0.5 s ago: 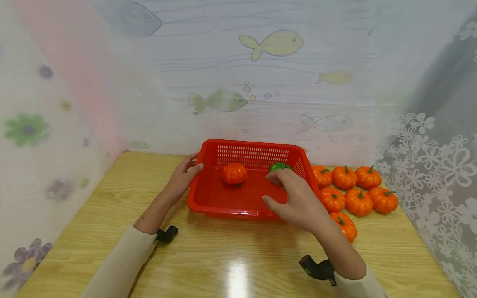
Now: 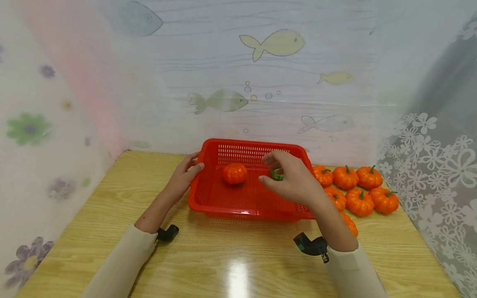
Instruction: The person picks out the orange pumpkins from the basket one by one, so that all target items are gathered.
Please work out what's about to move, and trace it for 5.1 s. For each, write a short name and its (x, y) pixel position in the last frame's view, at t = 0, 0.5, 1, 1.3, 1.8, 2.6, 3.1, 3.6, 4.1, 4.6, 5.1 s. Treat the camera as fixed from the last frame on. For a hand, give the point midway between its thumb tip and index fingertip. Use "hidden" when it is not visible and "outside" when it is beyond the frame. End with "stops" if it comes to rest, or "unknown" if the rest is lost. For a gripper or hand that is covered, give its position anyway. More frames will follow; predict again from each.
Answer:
small orange pumpkin: (235, 174) (235, 174) (235, 174) (235, 174) (233, 175) (231, 176) (232, 172) (238, 169) (252, 174) (273, 183) (309, 196)
right hand: (259, 171) (251, 153) (240, 158) (234, 164) (233, 170) (232, 175) (232, 172) (233, 170) (245, 176) (267, 184) (301, 194)

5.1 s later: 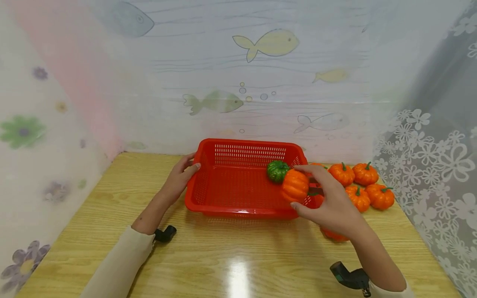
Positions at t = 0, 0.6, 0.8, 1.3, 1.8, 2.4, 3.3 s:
small orange pumpkin: (295, 186) (331, 193) (340, 195) (360, 204) (372, 210) (375, 223) (371, 226)
right hand: (290, 186) (324, 192) (334, 194) (354, 201) (363, 208) (369, 221) (367, 224)

